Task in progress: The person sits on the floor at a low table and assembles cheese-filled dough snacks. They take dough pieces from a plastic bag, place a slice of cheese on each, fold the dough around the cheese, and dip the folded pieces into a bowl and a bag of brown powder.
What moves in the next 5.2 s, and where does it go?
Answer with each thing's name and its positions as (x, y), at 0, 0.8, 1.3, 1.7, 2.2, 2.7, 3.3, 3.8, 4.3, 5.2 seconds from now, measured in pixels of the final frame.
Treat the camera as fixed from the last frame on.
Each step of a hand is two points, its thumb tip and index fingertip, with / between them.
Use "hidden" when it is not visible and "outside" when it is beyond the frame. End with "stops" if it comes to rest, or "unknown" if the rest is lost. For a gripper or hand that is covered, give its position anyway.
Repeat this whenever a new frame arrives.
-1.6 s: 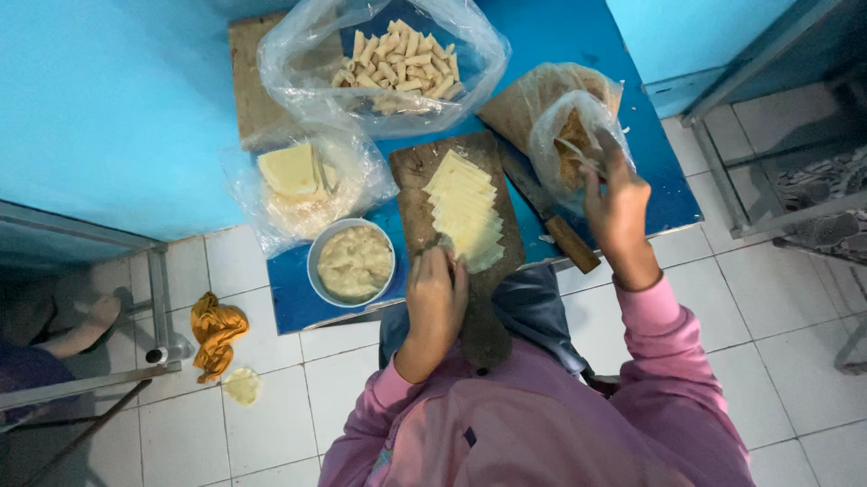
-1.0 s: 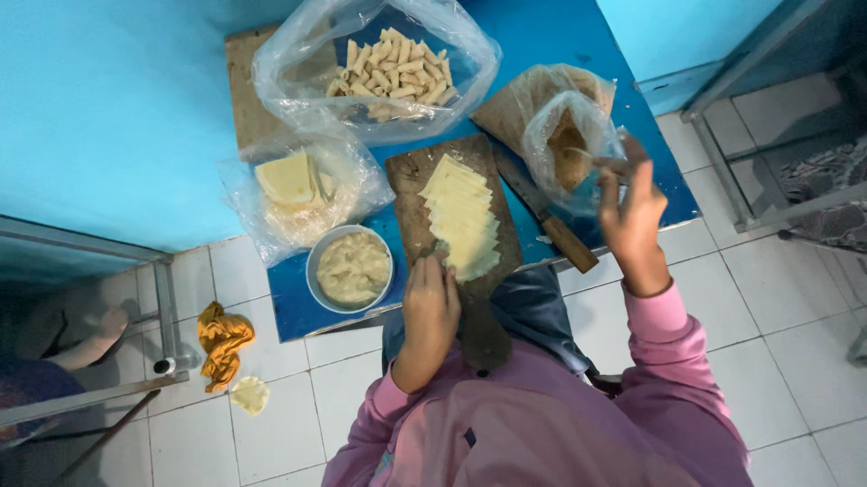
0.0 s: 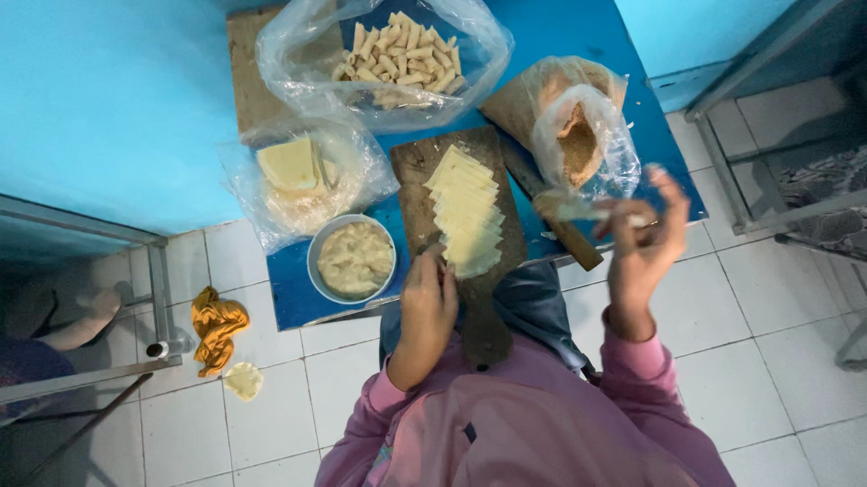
small white plastic spoon: (583, 210) (488, 258) (497, 243) (578, 156) stops
left hand: (449, 268)/(443, 246) (448, 263)/(440, 244) (452, 264)/(447, 249) (458, 263)/(452, 253) (466, 269)/(463, 258) (468, 274)/(469, 258) (472, 279)/(472, 260) (469, 291)/(472, 263) (469, 281)/(472, 262) (465, 272)/(464, 257)
right hand: (619, 208)/(653, 176) (520, 265)/(536, 246) (544, 255)/(568, 236) (590, 191)/(617, 150) (501, 262)/(509, 230) (490, 265)/(504, 231) (487, 283)/(498, 242) (487, 281)/(474, 248) (484, 282)/(482, 240) (481, 269)/(470, 231)

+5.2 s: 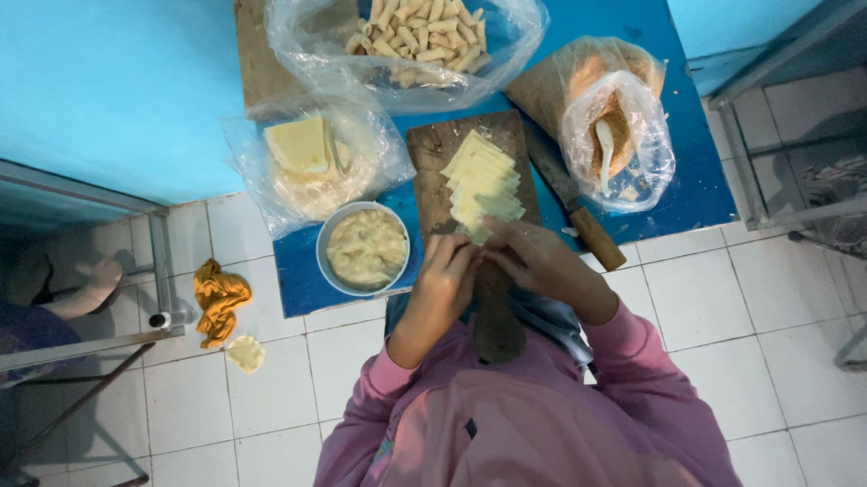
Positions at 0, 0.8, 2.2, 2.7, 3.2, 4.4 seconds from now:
small white plastic spoon: (606, 149) (606, 149) (606, 149) (603, 148) (601, 148) (634, 155)
thin pale yellow dough square: (478, 239) (474, 232) (496, 249) hidden hidden hidden
left hand: (476, 262)/(476, 247) (467, 245)/(472, 234) (491, 267)/(466, 220) (470, 247)/(450, 223) (464, 241)/(448, 235) (459, 246)/(450, 214)
right hand: (492, 259)/(484, 220) (487, 243)/(477, 211) (507, 262)/(492, 191) (583, 150)/(612, 103) (594, 182)/(610, 143) (678, 153)/(710, 138)

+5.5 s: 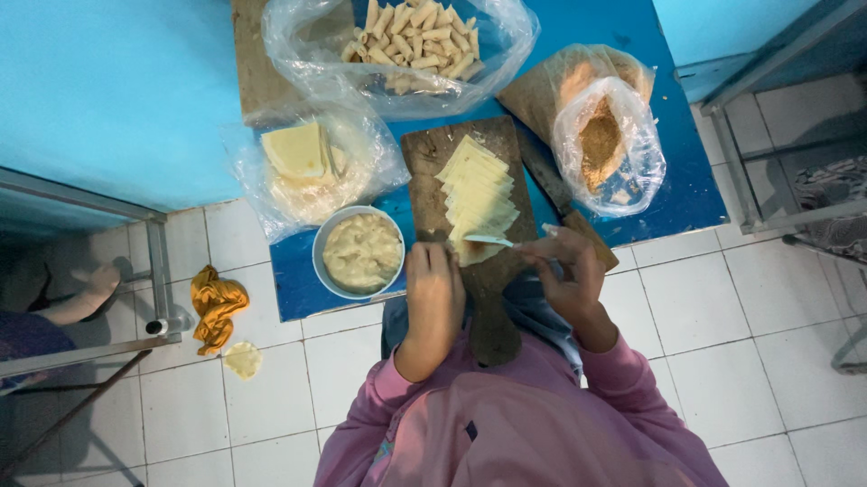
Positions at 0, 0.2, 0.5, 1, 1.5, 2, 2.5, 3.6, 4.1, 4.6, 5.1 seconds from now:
small white plastic spoon: (496, 241) (496, 240) (530, 224) (620, 161) stops
thin pale yellow dough square: (477, 249) (478, 249) (477, 247) (479, 246) (478, 249) (483, 252) (479, 248) (476, 241) (475, 239) (474, 237) (472, 230)
left hand: (454, 258)/(447, 251) (457, 253)/(452, 250) (459, 256)/(451, 246) (459, 255)/(449, 248) (455, 259)/(445, 238) (468, 265)/(466, 250) (471, 264)/(470, 250) (474, 267)/(475, 253) (468, 258)/(471, 246) (465, 263)/(472, 248) (464, 250)/(470, 239)
right hand: (532, 255)/(554, 233) (535, 251)/(556, 226) (573, 232)/(602, 204) (606, 209)/(656, 199) (503, 253)/(520, 228) (496, 262)/(528, 219) (483, 266)/(505, 233) (491, 265)/(491, 221) (488, 252)/(486, 210) (489, 256)/(478, 212) (488, 249)/(474, 220)

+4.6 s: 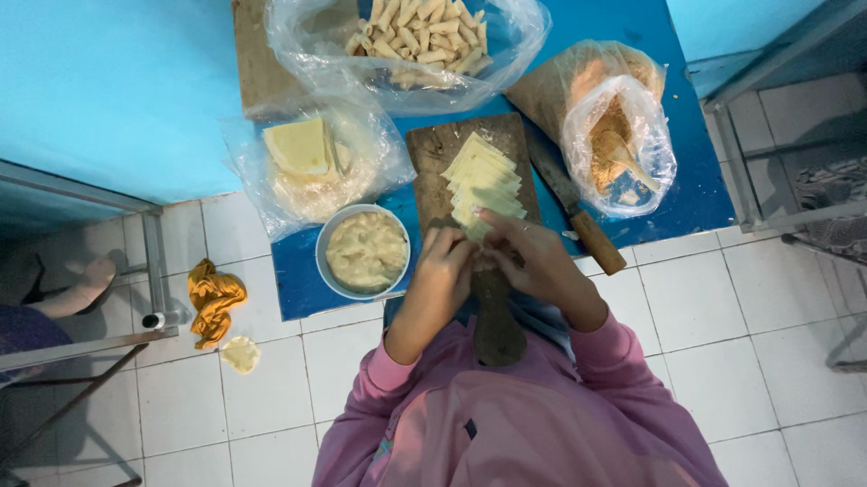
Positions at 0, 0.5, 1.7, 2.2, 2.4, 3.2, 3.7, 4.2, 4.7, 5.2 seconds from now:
small white plastic spoon: (629, 161) (629, 161) (629, 161) (629, 161) (627, 159) (624, 152) (631, 156) (552, 225) (496, 240) (523, 221)
thin pale yellow dough square: (478, 235) (476, 229) (495, 241) hidden hidden hidden hidden hidden hidden hidden
left hand: (467, 262)/(476, 246) (467, 248)/(473, 237) (498, 257)/(477, 214) (495, 277)/(464, 225) (478, 268)/(458, 229) (463, 248)/(453, 241) (465, 250)/(451, 240) (457, 249)/(450, 246) (461, 253)/(449, 237) (459, 253)/(451, 238)
right hand: (492, 255)/(482, 210) (492, 247)/(478, 218) (506, 246)/(519, 190) (515, 202)/(507, 158) (567, 153)/(619, 90) (629, 150)/(657, 117) (660, 157)/(691, 134) (586, 221)/(607, 193) (534, 253)/(551, 224) (569, 245)/(596, 221)

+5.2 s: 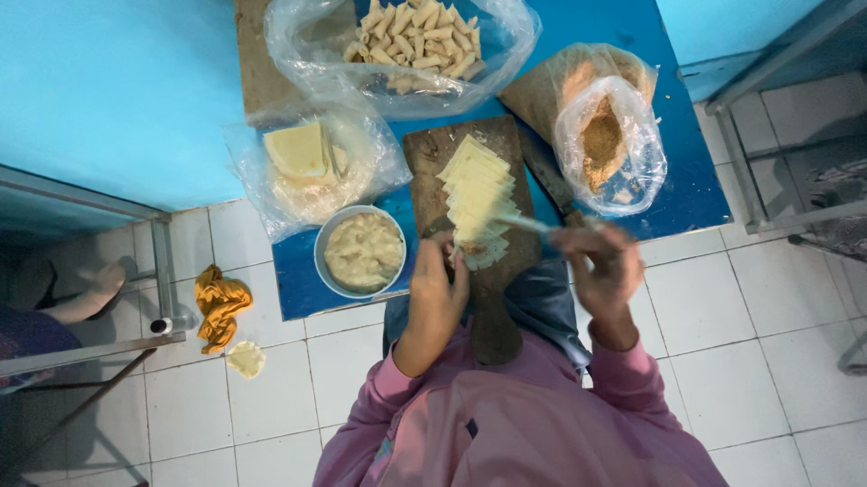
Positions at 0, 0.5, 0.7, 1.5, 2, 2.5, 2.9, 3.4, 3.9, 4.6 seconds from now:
small white plastic spoon: (520, 222) (613, 170) stops
thin pale yellow dough square: (481, 253) (483, 253) (487, 252) (485, 251) (479, 247) (478, 246) (479, 247) (474, 238) (473, 239) (470, 232)
left hand: (458, 255)/(450, 240) (458, 264)/(464, 249) (469, 260)/(468, 249) (475, 263)/(473, 250) (474, 265)/(471, 246) (479, 273)/(474, 249) (471, 262)/(472, 248) (471, 259)/(468, 246) (466, 250)/(466, 239) (465, 244)/(467, 236)
right hand: (567, 245)/(593, 221) (573, 213)/(607, 186) (506, 253)/(519, 217) (494, 251)/(512, 202) (485, 259)/(492, 227) (493, 262)/(491, 239) (488, 262)/(499, 208) (489, 259)/(486, 228) (486, 244)/(485, 196) (481, 246)/(477, 220)

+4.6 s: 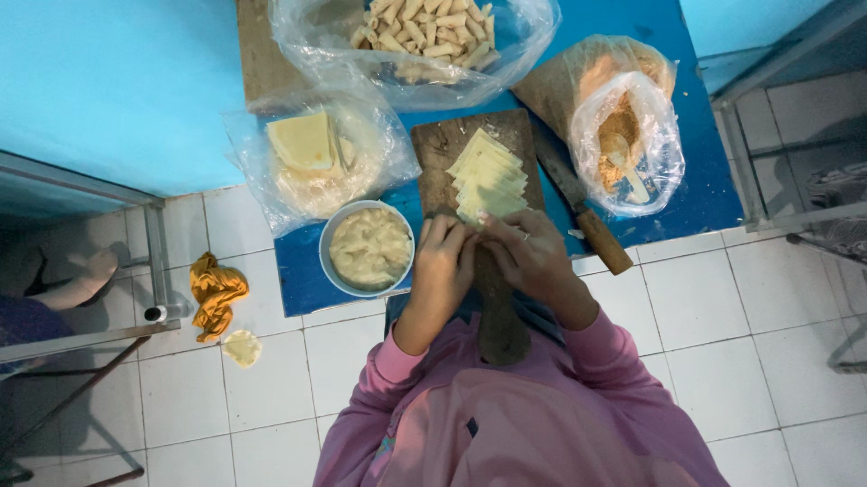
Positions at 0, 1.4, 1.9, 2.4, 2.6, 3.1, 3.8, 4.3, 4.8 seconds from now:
small white plastic spoon: (629, 168) (629, 168) (629, 168) (625, 166) (623, 165) (626, 158) (634, 152) (589, 207) (502, 242)
small bunch of pale yellow dough squares: hidden hidden hidden (491, 209) (491, 209) (491, 206) (483, 235) stops
left hand: (470, 239)/(472, 231) (467, 227)/(444, 186) (495, 246)/(469, 199) (478, 238)/(462, 211) (476, 231)/(459, 213) (472, 207)/(460, 199) (464, 248)/(449, 238) (460, 259)/(452, 242) (457, 253)/(451, 240)
right hand: (487, 242)/(484, 215) (492, 210)/(500, 181) (499, 250)/(500, 187) (578, 137)/(638, 79) (618, 171)/(647, 126) (621, 163)/(653, 128) (660, 156)/(690, 125) (619, 215)/(649, 181) (541, 251)/(548, 246)

